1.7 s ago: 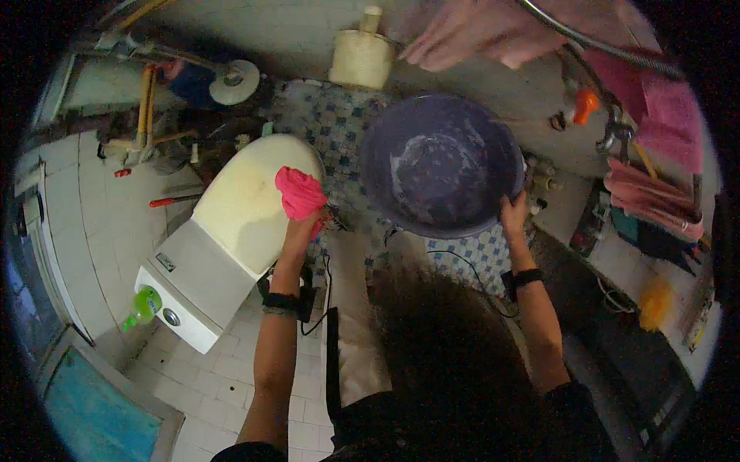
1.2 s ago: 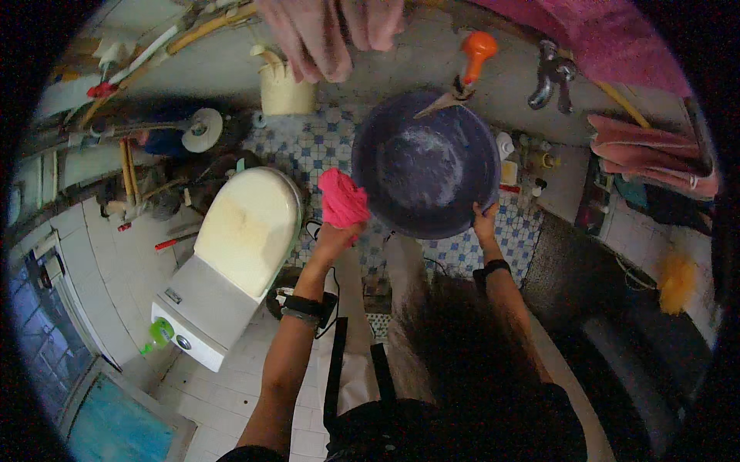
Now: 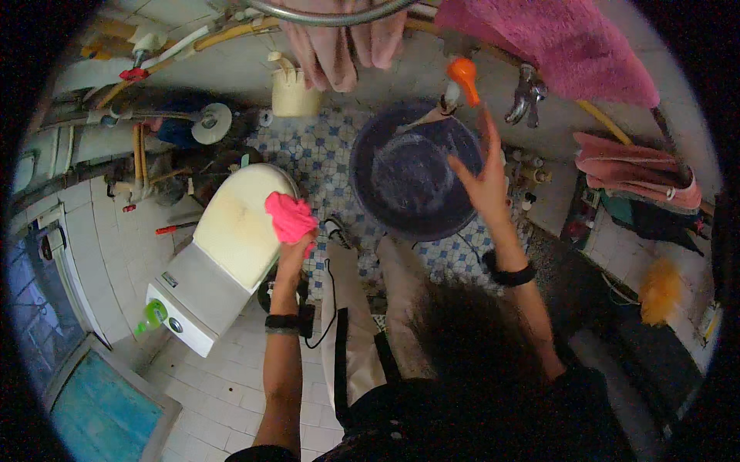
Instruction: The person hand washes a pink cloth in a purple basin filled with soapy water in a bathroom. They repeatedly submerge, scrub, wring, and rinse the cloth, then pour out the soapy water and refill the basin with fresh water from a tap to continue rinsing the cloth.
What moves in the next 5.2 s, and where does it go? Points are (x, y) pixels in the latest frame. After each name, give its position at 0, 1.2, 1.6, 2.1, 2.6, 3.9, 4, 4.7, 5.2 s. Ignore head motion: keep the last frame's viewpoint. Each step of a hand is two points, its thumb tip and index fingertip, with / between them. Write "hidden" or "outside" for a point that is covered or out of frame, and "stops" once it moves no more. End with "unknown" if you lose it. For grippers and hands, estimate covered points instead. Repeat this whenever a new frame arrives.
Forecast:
pink cloth: (290, 217) (287, 277) (352, 326) (374, 331) (376, 343) (391, 336) (394, 339) (406, 373) (415, 362)
purple plastic basin: (416, 172) (403, 155) (390, 193) (423, 184) (403, 146) (386, 158) (393, 164) (425, 260) (377, 239)
left hand: (311, 233)/(309, 229) (313, 274)/(313, 270) (376, 316)/(373, 310) (399, 324)/(396, 319) (400, 335)/(397, 329) (416, 328)/(411, 321) (418, 330)/(413, 322) (422, 358)/(419, 354) (430, 349)/(426, 345)
right hand: (454, 162)/(487, 123) (470, 152)/(472, 148) (450, 158)/(453, 149) (482, 165)/(486, 158) (471, 142)/(472, 136) (443, 122)/(447, 116) (446, 125)/(448, 120) (456, 225)/(459, 224) (412, 210)/(410, 206)

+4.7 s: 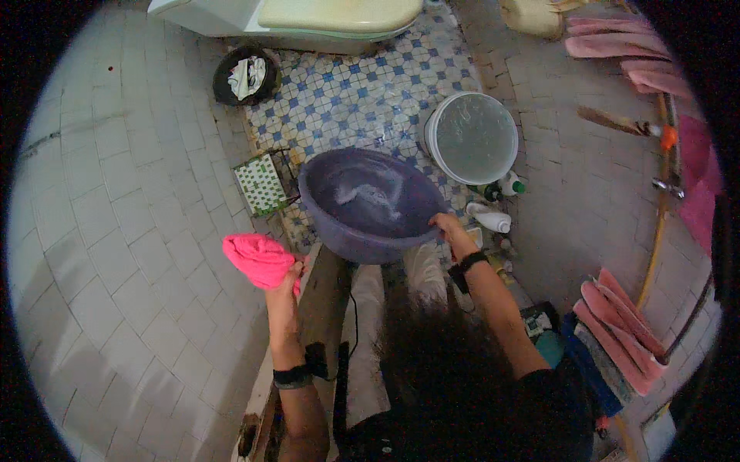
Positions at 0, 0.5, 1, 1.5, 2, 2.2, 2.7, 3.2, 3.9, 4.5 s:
pink cloth: (259, 260) (277, 256) (272, 259) (310, 228) (364, 205) (371, 204) (367, 199) (335, 207) (326, 218) (325, 229)
purple plastic basin: (372, 203) (364, 142) (353, 176) (485, 119) (516, 81) (527, 75) (507, 107) (454, 130) (455, 137) (494, 123)
left hand: (295, 264)/(295, 256) (309, 266)/(306, 259) (303, 268)/(304, 261) (339, 243)/(337, 235) (380, 234)/(373, 223) (385, 233)/(377, 225) (383, 228)/(376, 220) (358, 232)/(351, 220) (354, 236)/(348, 231) (353, 249)/(352, 240)
right hand: (429, 214)/(430, 218) (417, 163)/(420, 159) (412, 178)/(414, 177) (533, 178)/(535, 175) (565, 146)/(565, 149) (578, 137)/(578, 137) (561, 160)/(558, 159) (521, 169)/(509, 169) (529, 148)/(526, 149) (562, 158)/(559, 161)

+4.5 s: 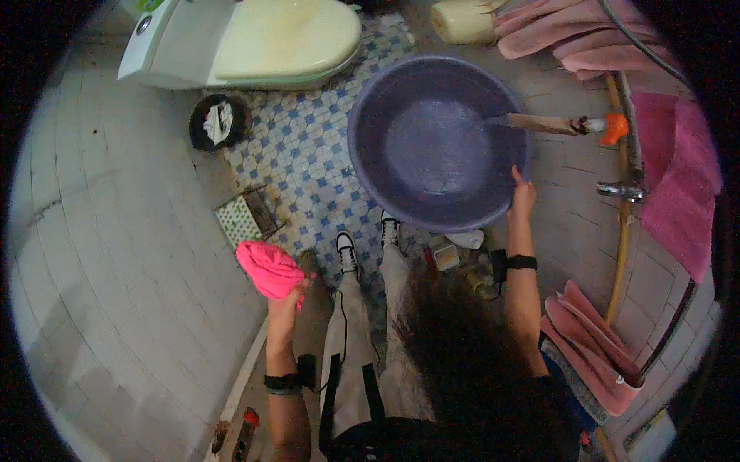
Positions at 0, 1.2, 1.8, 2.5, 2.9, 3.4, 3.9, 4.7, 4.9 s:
pink cloth: (269, 269) (241, 309) (244, 273) (440, 142) stops
purple plastic basin: (439, 143) (328, 183) (332, 184) (428, 172) (431, 168) stops
left hand: (300, 283)/(301, 274) (268, 312)/(269, 305) (278, 280)/(279, 273) (427, 169)/(416, 152) (377, 165)/(374, 142) (379, 151)/(367, 127) (465, 116)/(471, 126) (471, 138)/(468, 136) (475, 133)/(479, 130)
right hand: (514, 168)/(516, 170) (377, 194)/(382, 192) (404, 203)/(413, 193) (488, 199)/(494, 196) (485, 195)/(496, 192) (492, 185)/(510, 175) (486, 116)/(474, 114) (475, 124)/(469, 126) (478, 119)/(469, 117)

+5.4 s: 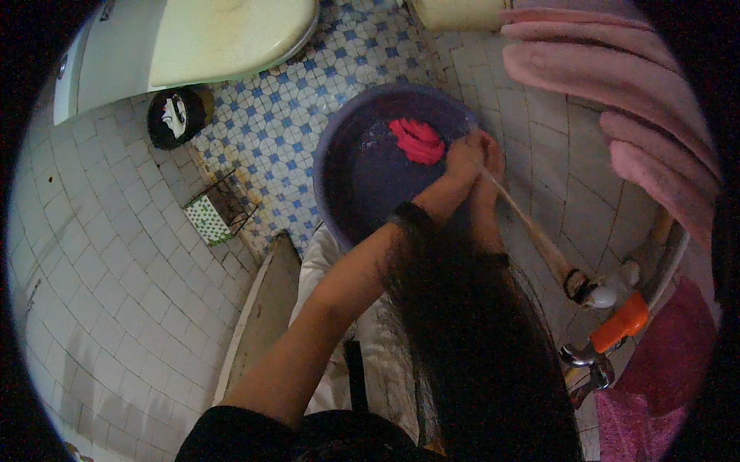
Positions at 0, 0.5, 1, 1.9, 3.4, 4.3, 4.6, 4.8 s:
pink cloth: (417, 140) (417, 140) (421, 143) (433, 144) (427, 140) (425, 186) (431, 206) (413, 150)
left hand: (478, 133)/(481, 142) (494, 139)/(507, 161) (410, 129)/(418, 128) (415, 134)/(424, 138) (397, 130)/(392, 119) (322, 180)/(315, 179) (345, 195)/(339, 188) (389, 150)/(386, 141)
right hand: (470, 140)/(468, 131) (436, 155)/(438, 143) (428, 160)/(430, 140) (437, 160)/(443, 144) (469, 154)/(474, 148) (534, 244)/(542, 236) (506, 241)/(512, 229) (433, 176)/(432, 163)

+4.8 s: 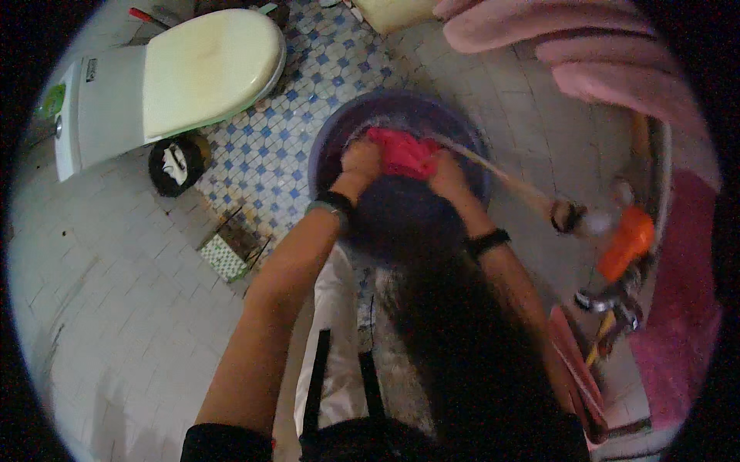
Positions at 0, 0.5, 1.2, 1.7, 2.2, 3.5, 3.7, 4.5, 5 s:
pink cloth: (402, 154) (405, 162) (412, 197) (396, 156) (417, 240) stops
purple plastic basin: (400, 177) (400, 177) (400, 177) (401, 182) (401, 179) (413, 193) (409, 191) (386, 184) (246, 134)
orange tap handle: (627, 240) (627, 240) (627, 240) (627, 240) (633, 238) (624, 222) (624, 224) (639, 240) (639, 240)
left hand: (379, 158)/(375, 150) (388, 169)/(389, 160) (351, 207)/(336, 207) (351, 165)/(339, 141) (355, 219)/(350, 213) (344, 272)/(336, 266) (338, 273)/(331, 267) (313, 273)/(310, 268) (211, 232)/(212, 225)
right hand: (427, 174)/(423, 162) (409, 173)/(411, 162) (480, 231)/(481, 210) (439, 182)/(441, 166) (531, 229)/(628, 234) (590, 217)/(628, 165) (590, 214)/(628, 162) (520, 111)/(659, 171) (362, 184)/(456, 148)

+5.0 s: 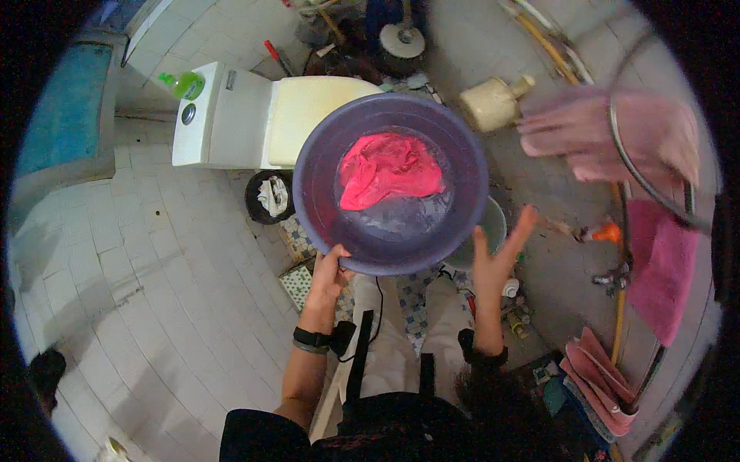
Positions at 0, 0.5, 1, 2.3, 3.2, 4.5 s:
pink cloth: (387, 169) (387, 169) (387, 169) (267, 82) (343, 127) hidden
purple plastic basin: (391, 184) (322, 127) (316, 113) stops
left hand: (346, 249)/(345, 245) (284, 182)/(282, 179) (291, 132)/(273, 112) (232, 111)/(234, 100) (329, 141)/(329, 135) unknown
right hand: (484, 223)/(530, 206) (384, 161)/(404, 150) (371, 130)/(387, 102) (313, 65)/(311, 56) (343, 137)/(346, 135) unknown

